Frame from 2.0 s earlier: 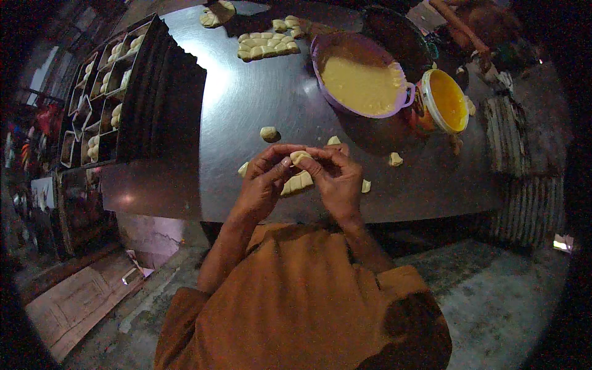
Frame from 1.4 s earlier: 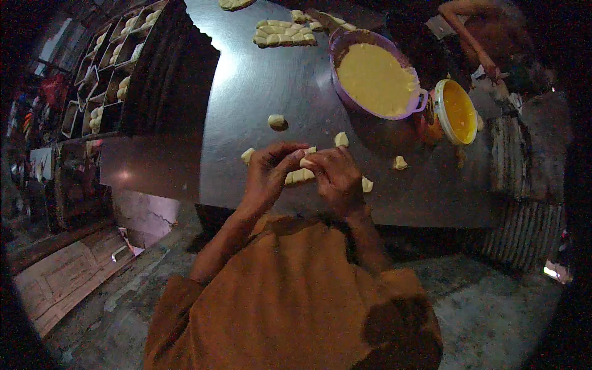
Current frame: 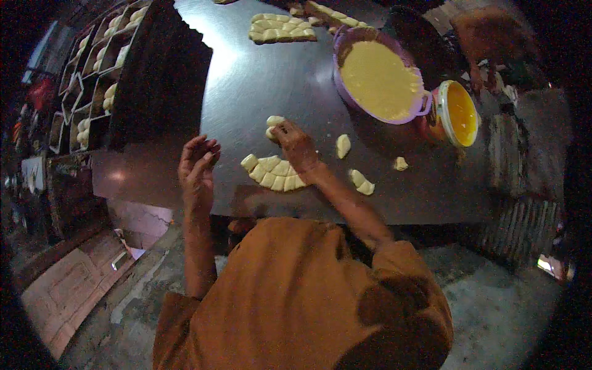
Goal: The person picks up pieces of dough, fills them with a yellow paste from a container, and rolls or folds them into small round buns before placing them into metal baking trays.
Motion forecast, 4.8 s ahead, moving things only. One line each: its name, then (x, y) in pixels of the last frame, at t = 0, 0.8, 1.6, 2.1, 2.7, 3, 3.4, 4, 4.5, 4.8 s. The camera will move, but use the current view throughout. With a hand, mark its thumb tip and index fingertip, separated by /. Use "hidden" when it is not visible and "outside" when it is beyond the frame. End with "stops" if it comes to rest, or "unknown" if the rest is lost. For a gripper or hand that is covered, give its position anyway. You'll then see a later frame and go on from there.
pale dough piece: (343, 145) hidden (418, 54) (415, 60) (389, 112) (362, 146) (336, 154) (320, 183) (308, 163) (309, 163)
left hand: (209, 154)/(203, 136) (361, 166)/(367, 155) (277, 152)/(279, 149) (279, 145)/(280, 144) (356, 133)/(366, 134) (328, 148)/(340, 152) (329, 157)/(322, 148) (309, 160)/(311, 160) (294, 159)/(299, 152) (304, 163)/(306, 150)
right hand: (279, 139)/(275, 131) (349, 165)/(340, 154) (418, 52)/(410, 47) (412, 59)/(402, 56) (391, 122)/(381, 89) (368, 154)/(367, 120) (338, 177)/(333, 165) (338, 183)/(332, 168) (311, 177)/(314, 162) (316, 169)/(316, 160)

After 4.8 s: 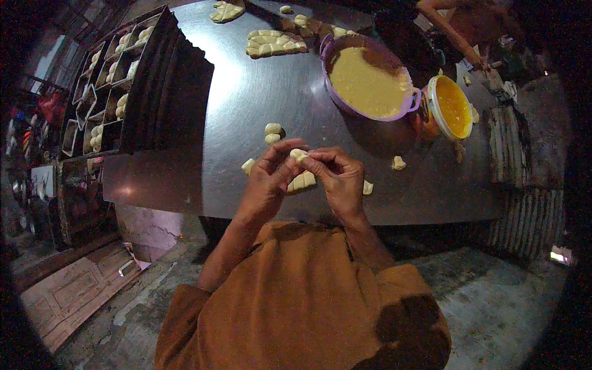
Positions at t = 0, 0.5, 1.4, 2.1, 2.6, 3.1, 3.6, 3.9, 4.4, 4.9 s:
pale dough piece: (299, 155) (302, 178) (284, 184) (291, 137) (288, 131) stops
pale dough piece: (368, 188) (368, 188) (368, 188) (368, 188) (368, 188) (366, 189) (377, 160) (383, 140) (393, 104) (386, 115)
left hand: (295, 157)/(298, 146) (293, 175)/(297, 170) (284, 181)/(277, 158) (243, 167)/(232, 136) (234, 168)/(230, 152) (346, 191)/(356, 180) (384, 185)/(390, 166) (384, 214)/(383, 189) (313, 167)/(314, 167) (298, 165)/(299, 166)
right hand: (307, 163)/(307, 155) (301, 183)/(303, 170) (292, 179)/(296, 180) (300, 142)/(296, 135) (346, 149)/(342, 142) (367, 195)/(368, 188) (359, 192)/(359, 183) (328, 194)/(324, 185) (396, 106)/(383, 98) (390, 116)/(381, 114)

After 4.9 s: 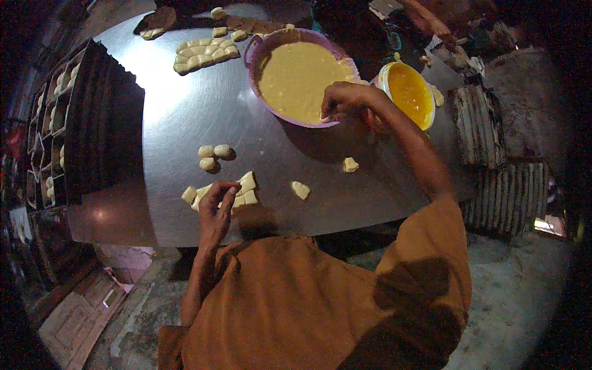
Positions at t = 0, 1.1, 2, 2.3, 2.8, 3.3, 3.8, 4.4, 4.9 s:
pale dough piece: (328, 117) (246, 181) (234, 217) (227, 203) (226, 196) (231, 211) (235, 215) (232, 209) (224, 154)
left hand: (232, 189)/(235, 188) (236, 169)/(249, 160) (230, 198)/(241, 193) (225, 196)/(231, 189) (229, 191)/(234, 181) (231, 197)/(238, 191) (229, 209)/(234, 206) (228, 213)/(211, 179) (157, 196)/(150, 182)
right hand: (336, 114)/(326, 114) (274, 185)/(269, 169) (253, 212)/(237, 202) (238, 211)/(231, 199) (241, 202)/(242, 190) (247, 208)/(234, 203) (237, 207)/(238, 200) (233, 208)/(229, 192) (233, 161)/(227, 152)

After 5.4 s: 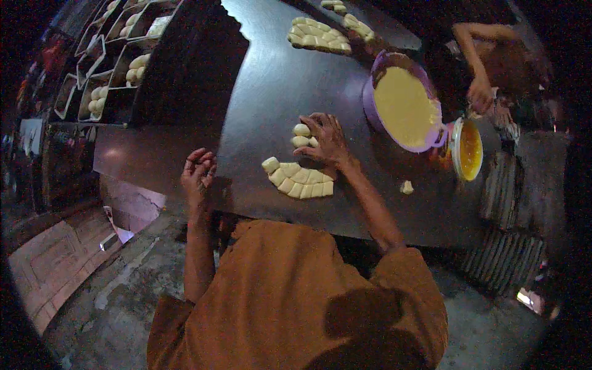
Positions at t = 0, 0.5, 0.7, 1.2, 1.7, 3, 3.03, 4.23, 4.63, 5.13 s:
small round dough bun: (302, 130) (301, 136) (307, 126) (234, 72) (150, 25) hidden hidden hidden hidden hidden
small round dough bun: (300, 142) (303, 145) (283, 128) (218, 78) (148, 33) hidden hidden hidden hidden hidden
pale dough piece: (314, 142) hidden hidden hidden (162, 30) hidden hidden hidden hidden hidden
pale dough piece: (368, 195) (368, 195) (368, 195) (368, 195) (368, 195) hidden hidden (458, 162) (457, 164) (385, 181)
left hand: (206, 161)/(201, 150) (196, 167)/(189, 159) (202, 170)/(193, 160) (208, 165)/(200, 156) (202, 170)/(197, 160) (389, 219)/(392, 212) (388, 222)/(391, 215) (353, 179)/(350, 179) (384, 182)/(384, 182) (367, 179)/(374, 182)
right hand: (300, 148)/(305, 119) (303, 146)/(307, 128) (299, 126)/(311, 123) (154, 22)/(164, 6) (159, 12)/outside (361, 215)/(353, 206) (361, 216)/(350, 207) (458, 160)/(454, 155) (461, 170)/(459, 148) (393, 190)/(399, 161)

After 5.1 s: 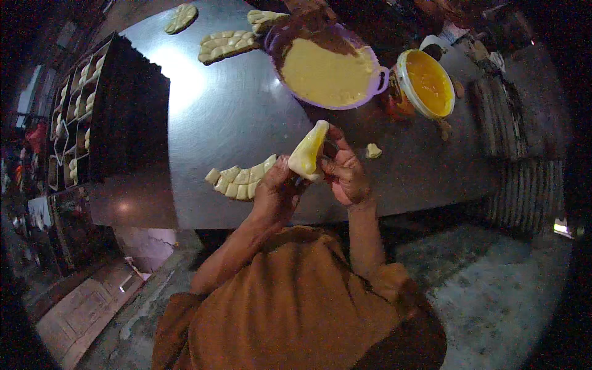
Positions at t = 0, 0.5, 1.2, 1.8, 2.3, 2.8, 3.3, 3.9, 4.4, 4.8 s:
pale dough piece: (309, 153) (261, 156) (245, 174) (254, 168) (261, 181) (265, 183) (268, 189) (303, 160) stops
left hand: (284, 157)/(299, 158) (265, 164)/(259, 153) (236, 160)/(249, 160) (251, 164)/(254, 152) (257, 173)/(263, 167) (266, 190)/(266, 183) (261, 182)/(248, 164) (254, 181)/(249, 149) (250, 178)/(249, 164) (354, 172)/(358, 159)
right hand: (322, 159)/(323, 125) (285, 179)/(271, 170) (256, 187)/(244, 166) (268, 173)/(268, 163) (272, 184)/(264, 176) (266, 182)/(270, 177) (271, 185)/(272, 180) (309, 168)/(308, 157) (369, 148)/(376, 142) (323, 200)/(322, 181)

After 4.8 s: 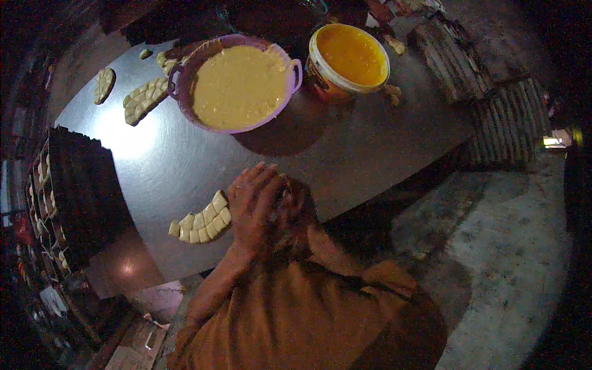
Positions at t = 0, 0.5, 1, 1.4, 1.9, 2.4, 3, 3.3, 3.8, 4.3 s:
small dough lump: (312, 155) (310, 182) (265, 22) (270, 36) (272, 33) (221, 122) (201, 214) (190, 232) (194, 247) (186, 232)
left hand: (283, 193)/(281, 179) (324, 198)/(320, 172) (196, 214)/(198, 211) (194, 216)/(195, 212) (192, 212)/(194, 209) (222, 166)/(237, 151) (190, 207)/(196, 202) (196, 226)/(195, 216) (188, 216)/(203, 212) (185, 226)/(188, 212)
right hand: (268, 227)/(260, 208) (300, 184)/(287, 173) (266, 25)/(263, 25) (275, 35)/(265, 39) (273, 34)/(264, 36) (235, 129)/(221, 94) (231, 214)/(216, 196) (228, 223)/(206, 221) (217, 233)/(195, 227) (200, 224)/(197, 208)

